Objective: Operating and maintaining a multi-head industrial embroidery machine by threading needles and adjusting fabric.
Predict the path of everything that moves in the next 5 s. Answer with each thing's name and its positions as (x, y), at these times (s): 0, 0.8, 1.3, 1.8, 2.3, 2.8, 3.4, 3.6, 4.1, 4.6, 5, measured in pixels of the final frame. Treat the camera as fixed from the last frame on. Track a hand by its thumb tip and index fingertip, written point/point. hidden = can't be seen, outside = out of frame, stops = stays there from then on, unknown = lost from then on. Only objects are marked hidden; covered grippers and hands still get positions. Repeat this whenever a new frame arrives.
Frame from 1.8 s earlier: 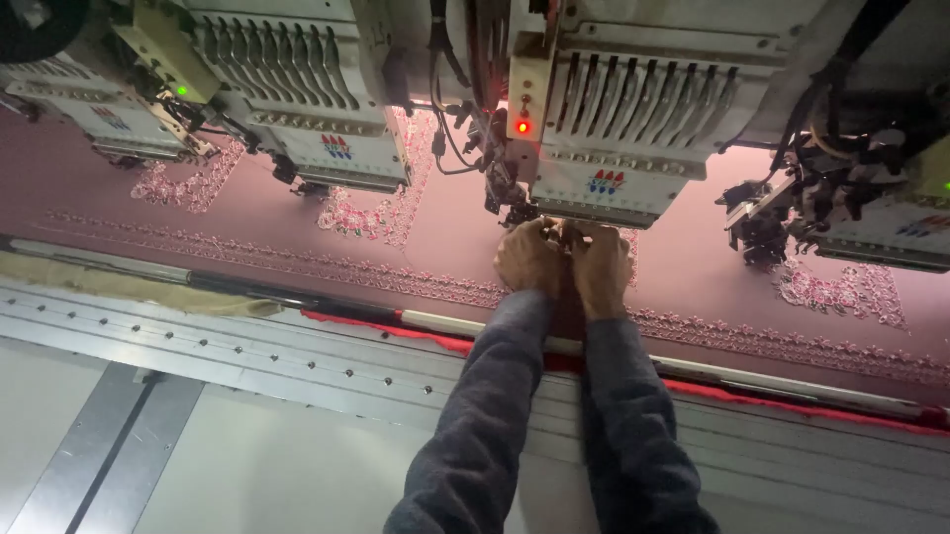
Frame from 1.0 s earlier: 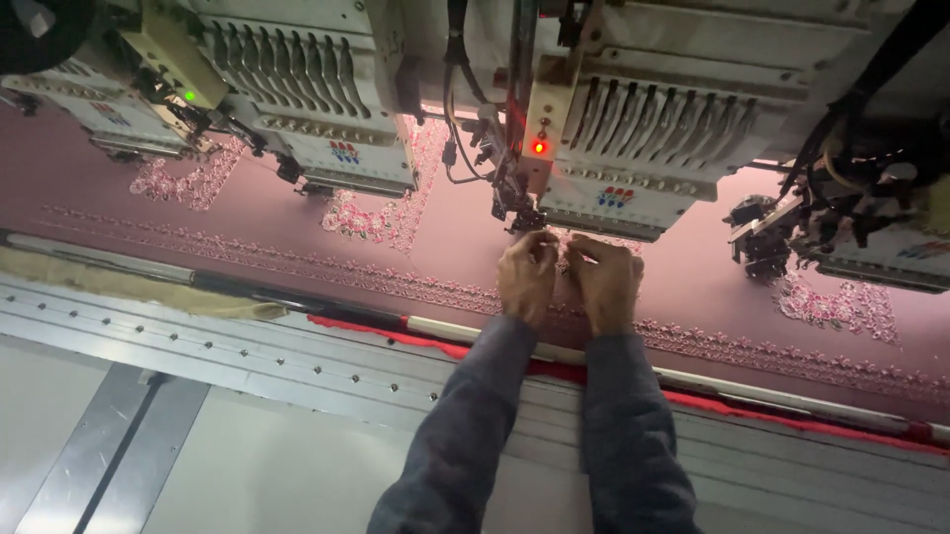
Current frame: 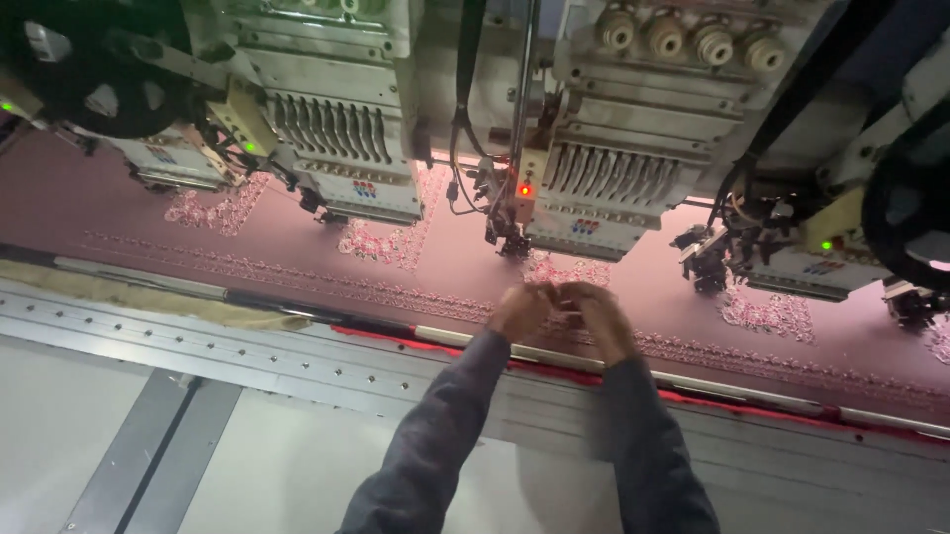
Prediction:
thin embroidery thread: (555, 294) (556, 308) (539, 279) (527, 259) (557, 306) (541, 303) (563, 528) outside outside outside outside
left hand: (544, 302)/(557, 299) (561, 351)/(566, 340) (524, 290)/(536, 298) (506, 283)/(515, 278) (549, 339)/(550, 327) (547, 322)/(556, 311) (526, 501)/(549, 493) outside outside outside outside
right hand: (574, 302)/(556, 290) (555, 278)/(552, 287) (558, 266)/(551, 264) (557, 252)/(556, 239) (570, 299)/(563, 286) (541, 302)/(519, 300) outside outside outside outside unknown

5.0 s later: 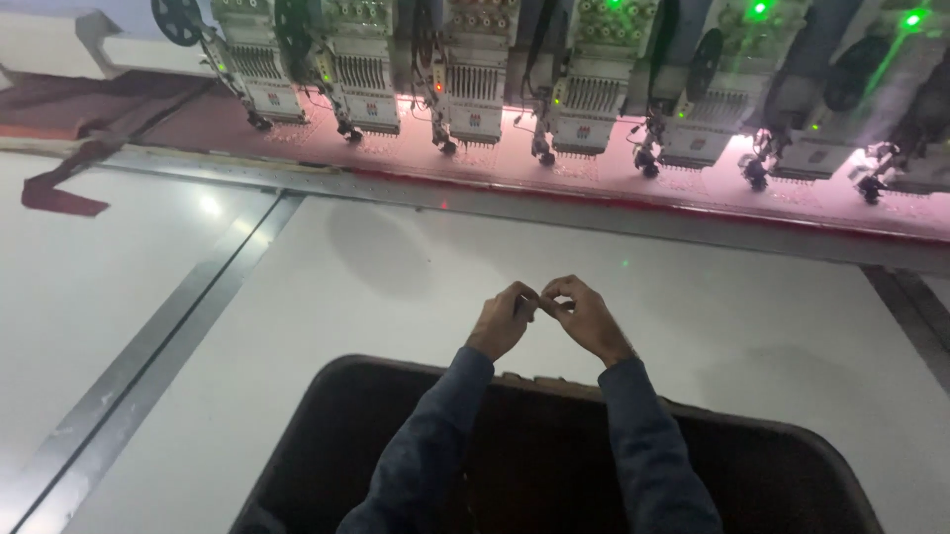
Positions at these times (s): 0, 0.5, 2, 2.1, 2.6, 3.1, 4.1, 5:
left hand: (532, 305)/(536, 302) (625, 412)/(626, 411) outside outside outside outside outside outside
right hand: (538, 300)/(541, 300) (646, 438)/(631, 393) outside outside outside outside outside outside

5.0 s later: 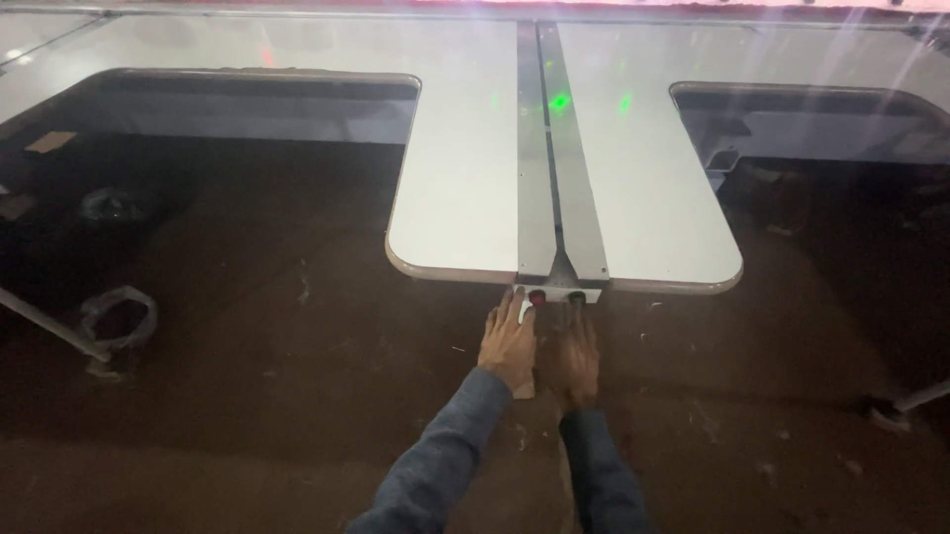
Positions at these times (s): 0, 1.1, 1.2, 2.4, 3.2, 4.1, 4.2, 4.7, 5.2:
left hand: (540, 342)/(534, 313) (434, 109)/(434, 113) (396, 93)/(398, 100) outside outside outside outside outside outside
right hand: (533, 336)/(559, 304) (425, 93)/(427, 74) (377, 73)/(383, 55) outside outside outside outside outside outside

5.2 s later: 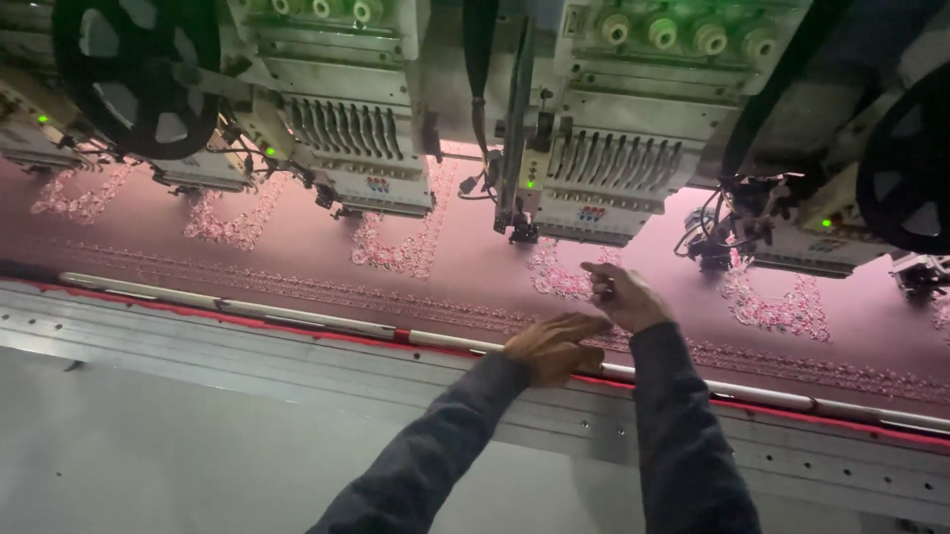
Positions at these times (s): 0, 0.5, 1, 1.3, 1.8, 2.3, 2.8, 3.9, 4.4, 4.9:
left hand: (593, 362)/(602, 362) (572, 288)/(586, 292) (566, 309)/(584, 298) (550, 305)/(569, 295) (498, 299)/(514, 296) (492, 290)/(507, 286) (532, 244)/(536, 232) (547, 238)/(548, 233) (485, 261)/(500, 261) (488, 327)/(499, 322)
right hand: (587, 265)/(589, 271) (584, 229)/(594, 233) (587, 229)/(591, 227) (593, 237)/(596, 237) (550, 261)/(554, 256) (536, 270)/(529, 260) (553, 286)/(546, 279) (549, 286)/(542, 280) (526, 277)/(515, 270) (504, 341)/(492, 341)

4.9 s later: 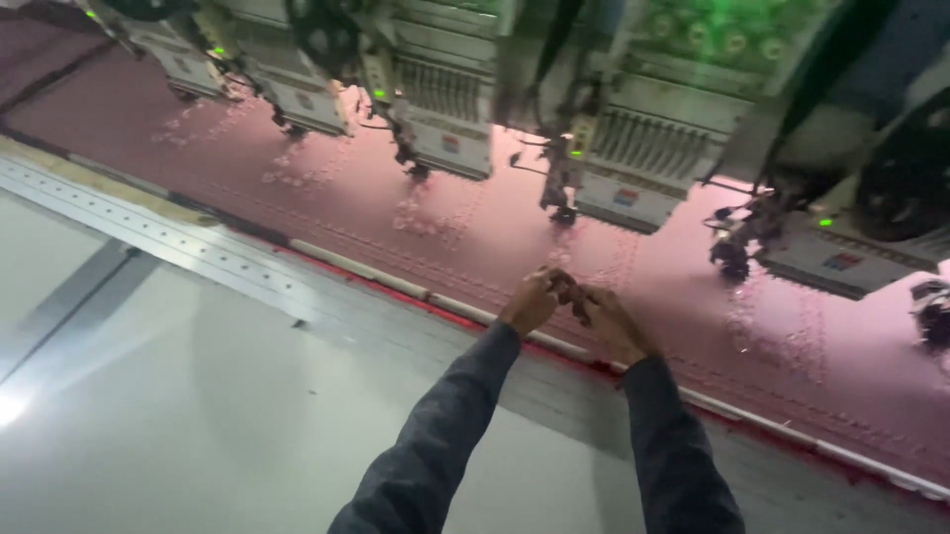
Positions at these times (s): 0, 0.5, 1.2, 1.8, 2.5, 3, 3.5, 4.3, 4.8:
left hand: (563, 282)/(573, 281) (535, 269)/(546, 263) (491, 201)/(491, 196) (508, 187)/(513, 182) (504, 186)/(510, 187) (486, 193)/(490, 190) (494, 202)/(496, 200) (290, 159)/(286, 158) (254, 117)/(255, 112)
right hand: (576, 295)/(565, 295) (585, 281)/(573, 290) (509, 265)/(520, 263) (515, 254)/(513, 252) (510, 184)/(514, 188) (500, 180)/(505, 177) (500, 206)/(504, 207) (314, 169)/(316, 169) (251, 131)/(251, 130)

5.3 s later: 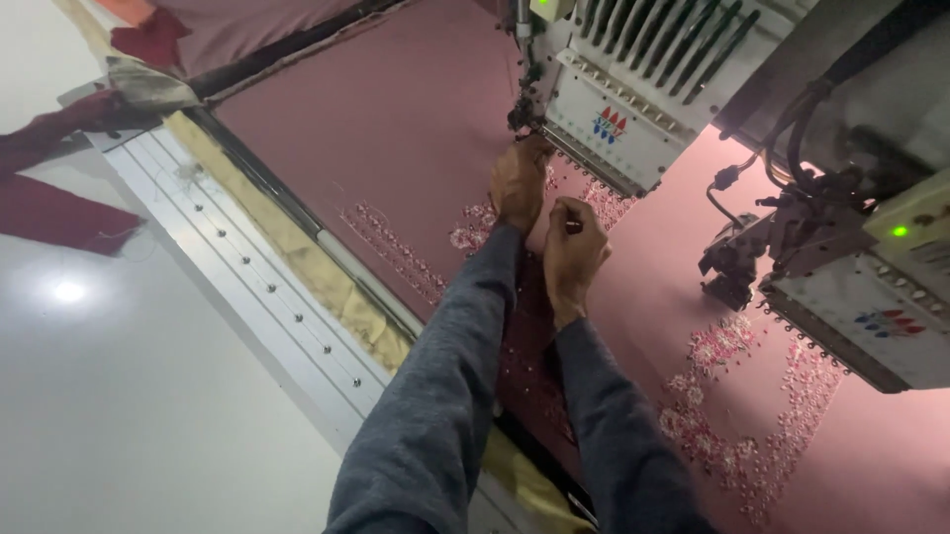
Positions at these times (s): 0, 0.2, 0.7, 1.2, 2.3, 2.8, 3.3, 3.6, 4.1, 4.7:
left hand: (548, 152)/(557, 145) (542, 156)/(546, 143) (524, 174)/(529, 159) (540, 147)/(550, 140) (539, 172)/(542, 160) (491, 162)/(494, 158) (517, 169)/(523, 165) (541, 208)/(539, 180) (701, 466)/(721, 416) outside
right hand: (558, 203)/(558, 198) (562, 200)/(561, 197) (571, 208)/(571, 205) (559, 215)/(559, 213) (542, 156)/(542, 162) (554, 153)/(550, 151) (550, 125)/(559, 139) (561, 171)/(548, 168) (734, 421)/(695, 395) outside

